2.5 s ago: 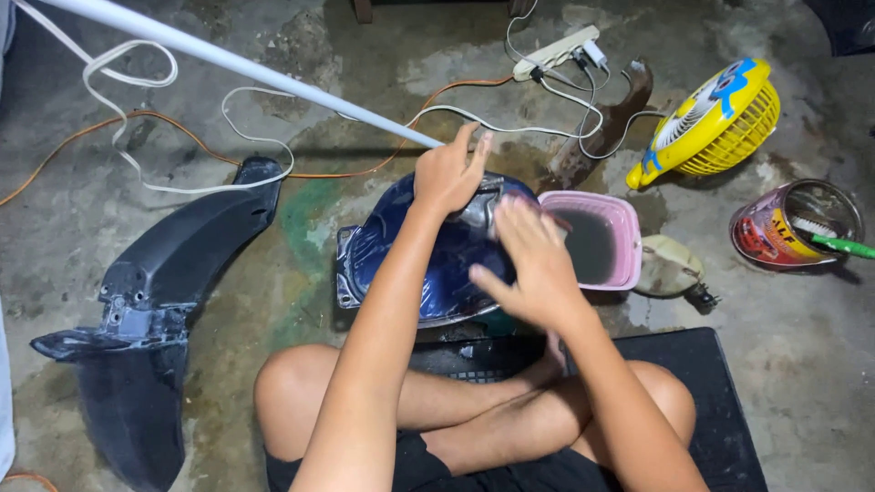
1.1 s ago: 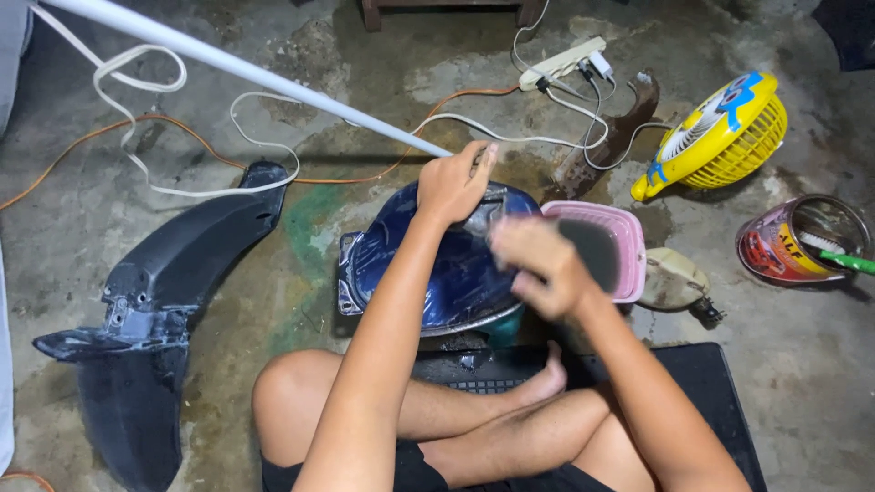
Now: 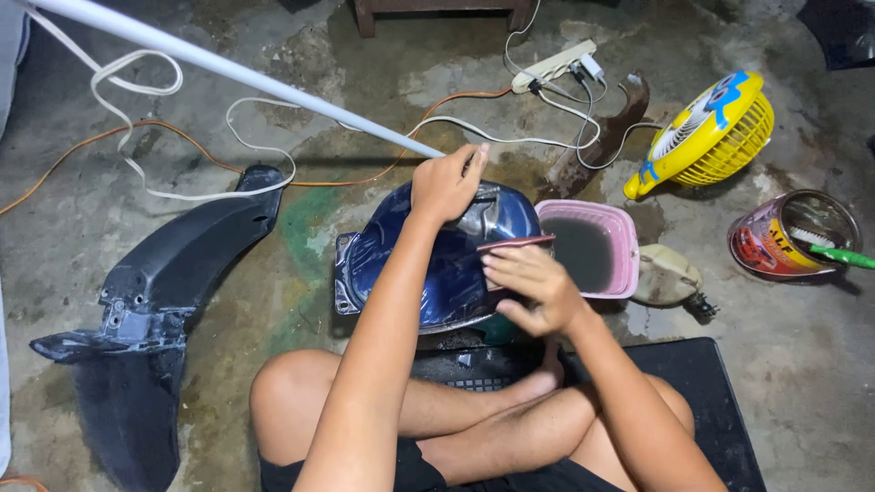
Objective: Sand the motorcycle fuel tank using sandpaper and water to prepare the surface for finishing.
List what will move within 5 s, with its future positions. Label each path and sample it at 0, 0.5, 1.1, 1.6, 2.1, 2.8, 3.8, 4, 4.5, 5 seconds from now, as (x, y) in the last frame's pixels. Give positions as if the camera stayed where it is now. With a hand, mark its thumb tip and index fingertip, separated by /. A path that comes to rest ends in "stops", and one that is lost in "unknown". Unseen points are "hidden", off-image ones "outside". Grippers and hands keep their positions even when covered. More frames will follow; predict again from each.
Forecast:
reddish-brown folded sandpaper: (514, 254) (521, 244) (511, 255) (527, 219) (533, 215) (522, 233) (523, 228) (519, 238) (516, 230) (529, 203)
right hand: (492, 304)/(485, 275) (501, 299)/(484, 262) (480, 315)/(474, 275) (503, 272)/(500, 234) (525, 255)/(509, 228) (491, 288)/(485, 247) (511, 266)/(498, 235) (494, 302)/(484, 258) (498, 296)/(482, 243) (523, 260)/(504, 215)

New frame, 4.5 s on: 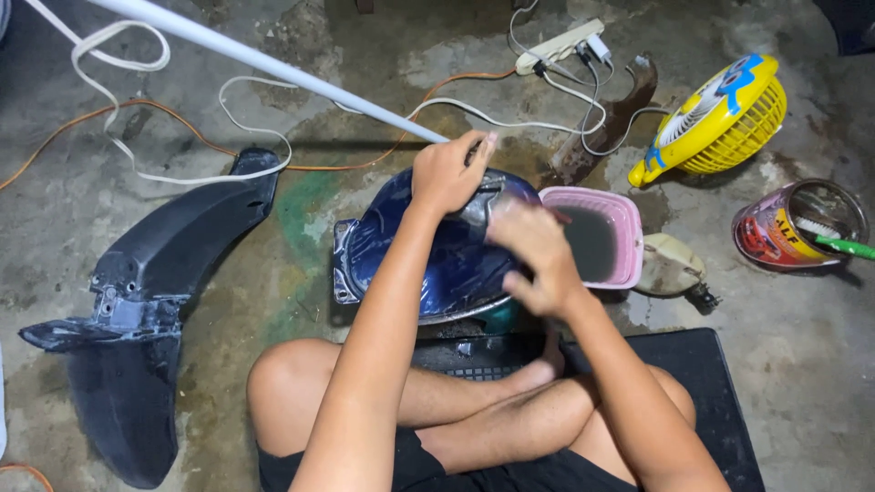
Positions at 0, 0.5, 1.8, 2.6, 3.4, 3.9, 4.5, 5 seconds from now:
reddish-brown folded sandpaper: (522, 216) (536, 189) (535, 192) (518, 213) (523, 204) (515, 206) (541, 205) (561, 223)
left hand: (490, 142)/(487, 142) (489, 142)/(486, 145) (491, 145)/(487, 148) (488, 144)/(486, 145) (486, 144)/(485, 147) (487, 145)/(486, 149) (488, 145)/(484, 149) (505, 159)/(494, 148)
right hand: (503, 284)/(487, 230) (529, 247)/(510, 201) (535, 219)/(507, 207) (510, 247)/(493, 233) (520, 244)/(496, 219) (508, 262)/(489, 229) (534, 231)/(522, 218) (559, 260)/(558, 248)

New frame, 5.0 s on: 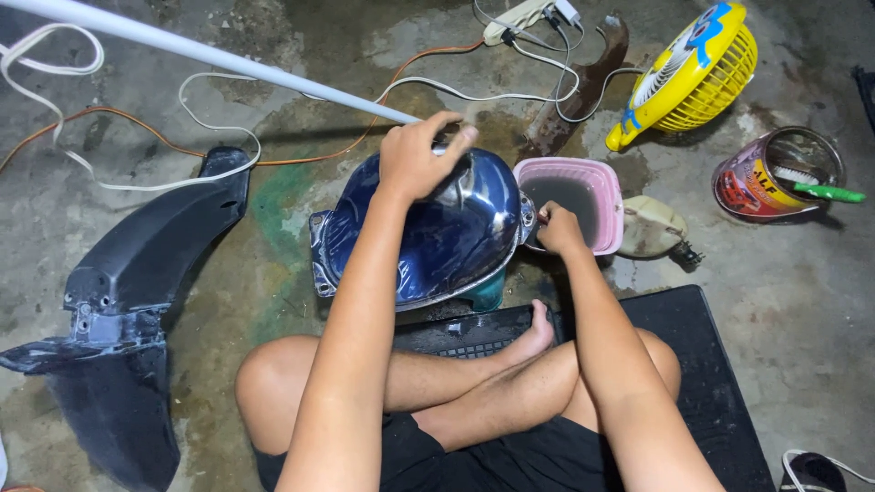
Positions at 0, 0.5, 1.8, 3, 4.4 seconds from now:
reddish-brown folded sandpaper: (538, 193) (555, 203) (490, 177) (485, 196) (479, 215)
left hand: (471, 133)/(460, 122) (483, 181)/(465, 120) (468, 139)/(465, 122) (463, 134)/(464, 119) (454, 124)/(458, 121)
right hand: (542, 231)/(540, 219) (559, 200)/(560, 185) (506, 205)/(470, 188) (494, 223)/(470, 213) (470, 242)/(473, 244)

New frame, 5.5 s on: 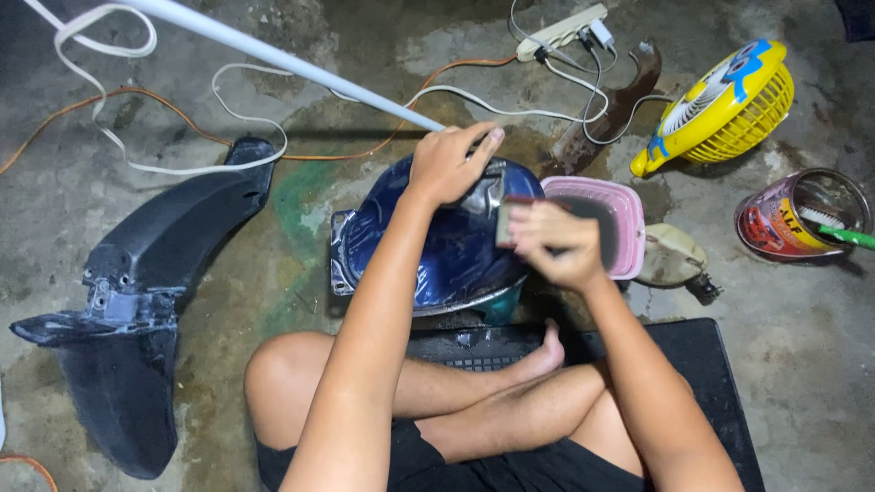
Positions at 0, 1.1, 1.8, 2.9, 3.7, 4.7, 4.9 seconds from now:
reddish-brown folded sandpaper: (520, 219) (523, 204) (591, 195) (540, 220) (522, 226) (594, 208) (609, 207)
left hand: (496, 138)/(496, 133) (496, 139)/(496, 135) (494, 138)/(494, 133) (524, 167)/(506, 129) (512, 150)/(501, 145) stops
right hand: (512, 242)/(511, 240) (514, 230)/(514, 224) (586, 195)/(600, 191) (532, 254)/(535, 220) (467, 282)/(509, 215) (590, 207)/(607, 183) (611, 205)/(628, 185)

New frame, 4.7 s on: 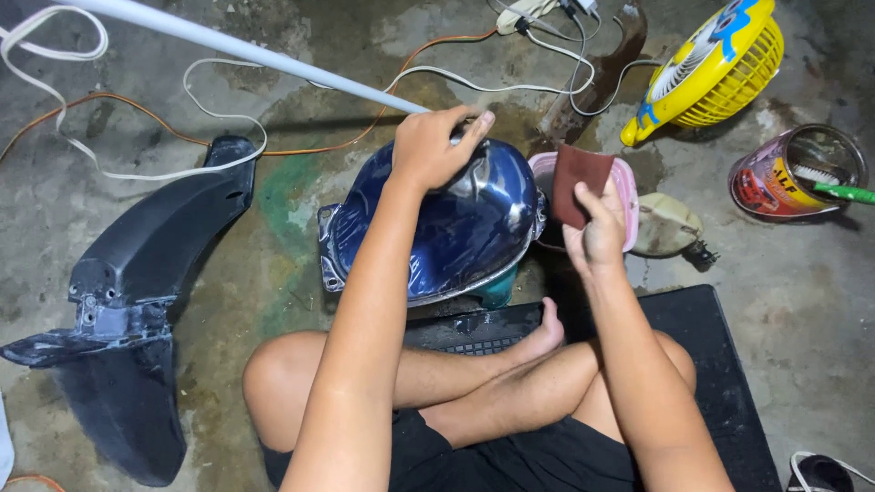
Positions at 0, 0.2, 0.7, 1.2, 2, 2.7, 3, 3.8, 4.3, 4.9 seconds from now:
reddish-brown folded sandpaper: (581, 184) (597, 182) (591, 185) (591, 186) (590, 186) (589, 184) (580, 185) (566, 189) (507, 196) (511, 203)
right hand: (577, 184)/(593, 157) (599, 180)/(615, 158) (589, 180)/(604, 162) (587, 182)/(601, 164) (590, 184)/(603, 165) (594, 181)/(607, 170) (589, 185)/(609, 170) (584, 208)/(573, 194) (475, 270)/(486, 210) (450, 270)/(489, 205)

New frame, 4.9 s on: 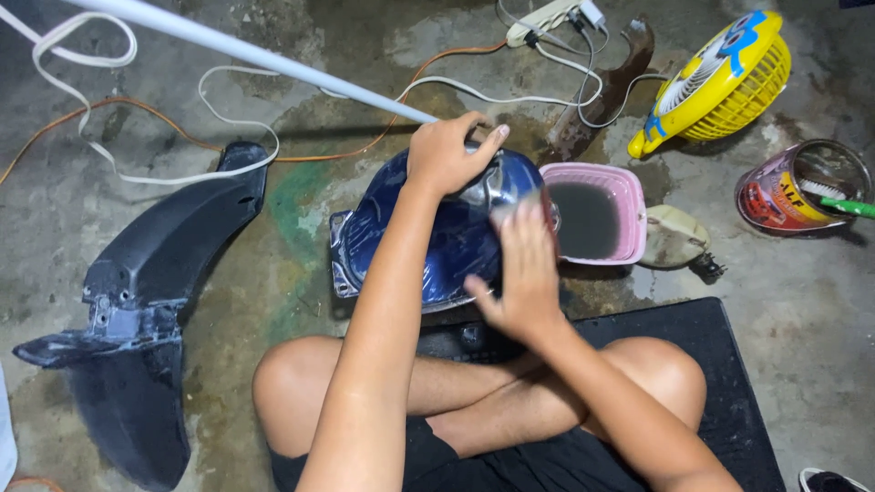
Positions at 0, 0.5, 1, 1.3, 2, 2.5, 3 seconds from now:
reddish-brown folded sandpaper: (524, 213) (525, 198) (526, 225) (526, 219) (535, 236) (597, 186) (594, 175)
right hand: (462, 278)/(502, 215) (467, 247)/(504, 192) (473, 276)/(504, 224) (478, 270)/(504, 219) (523, 257)/(513, 248) (598, 184)/(595, 176) (601, 174)/(602, 176)

